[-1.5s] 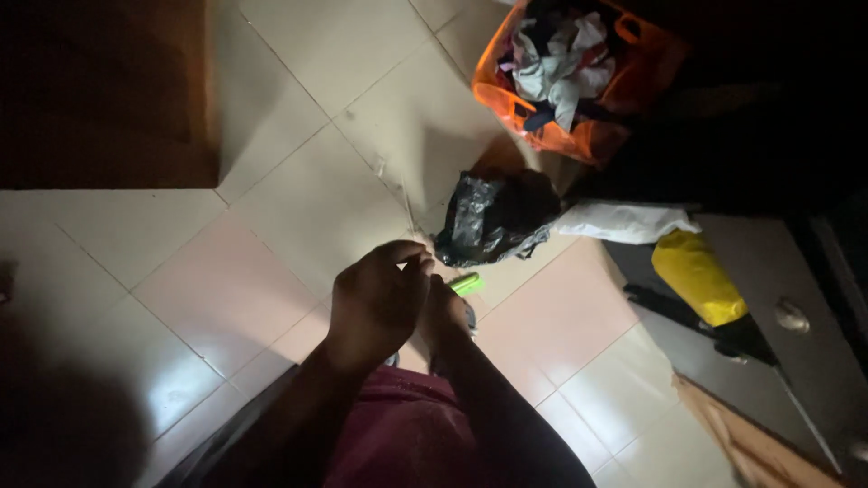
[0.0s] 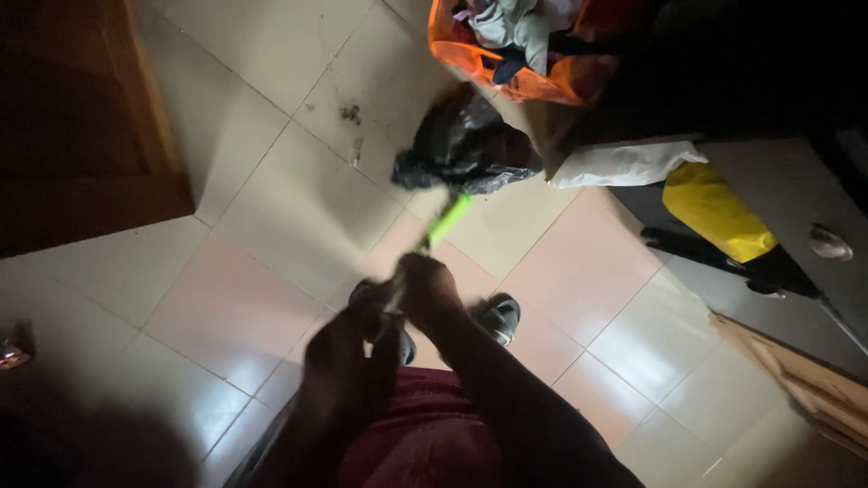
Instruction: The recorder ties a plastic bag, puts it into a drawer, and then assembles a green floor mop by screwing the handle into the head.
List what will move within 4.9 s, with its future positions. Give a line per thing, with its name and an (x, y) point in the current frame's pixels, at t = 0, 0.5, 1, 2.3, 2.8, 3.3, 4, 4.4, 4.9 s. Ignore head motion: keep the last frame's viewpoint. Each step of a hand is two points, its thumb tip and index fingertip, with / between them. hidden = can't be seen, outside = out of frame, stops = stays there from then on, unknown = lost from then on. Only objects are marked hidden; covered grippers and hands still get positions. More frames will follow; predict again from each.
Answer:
green broom with long handle: (426, 247) (509, 242) (437, 180) (556, 159) (547, 133) (432, 151) (409, 173) (436, 178) (335, 194)
black plastic bag: (464, 149) (485, 158) (422, 116) (389, 108) (389, 108) (389, 108) (389, 108) (373, 106) (371, 115)
left hand: (394, 323)/(398, 296) (500, 267)/(495, 242) (420, 274)/(405, 238) (483, 155)/(476, 143) (498, 120)/(487, 102) (370, 221)/(364, 206) (396, 239)/(392, 203) (394, 235)/(411, 194) (401, 193)/(408, 156)
right hand: (404, 279)/(400, 271) (492, 245)/(487, 232) (406, 214)/(411, 210) (516, 163)/(517, 163) (518, 144)/(522, 146) (387, 198)/(392, 194) (400, 166)/(398, 175) (384, 140)/(376, 150) (397, 137)/(379, 144)

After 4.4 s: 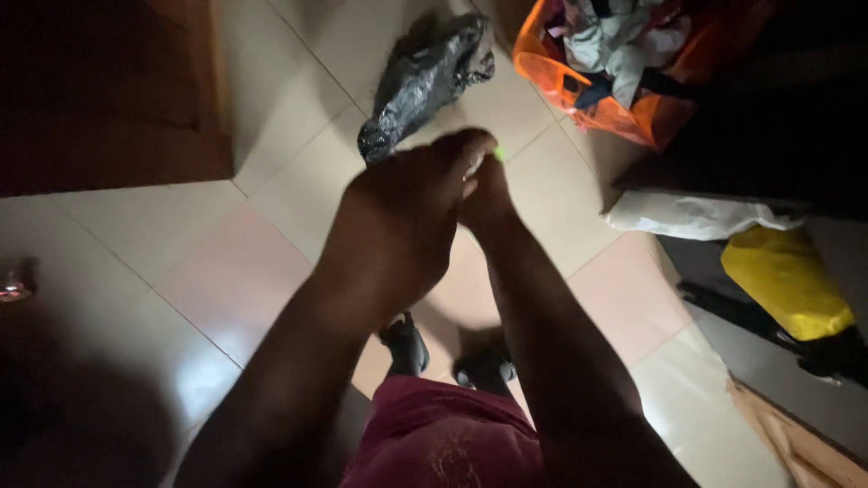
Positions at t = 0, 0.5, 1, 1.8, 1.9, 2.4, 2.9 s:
green broom with long handle: (491, 155) (375, 158) (395, 229) (358, 316) (347, 319) (346, 332) (336, 341)
black plastic bag: (423, 81) (420, 89) (394, 76) (385, 140) stops
left hand: (455, 193)/(486, 146) (463, 153)/(480, 111) (427, 372)/(425, 334) (357, 431)/(334, 422) (347, 432)/(321, 423) (309, 431)/(286, 430) (304, 423)/(254, 439)
right hand: (431, 116)/(420, 125) (444, 115)/(424, 121) (413, 238)/(408, 246) (376, 342)/(362, 334) (364, 344)/(350, 337) (353, 380)/(333, 339) (353, 376)/(313, 347)

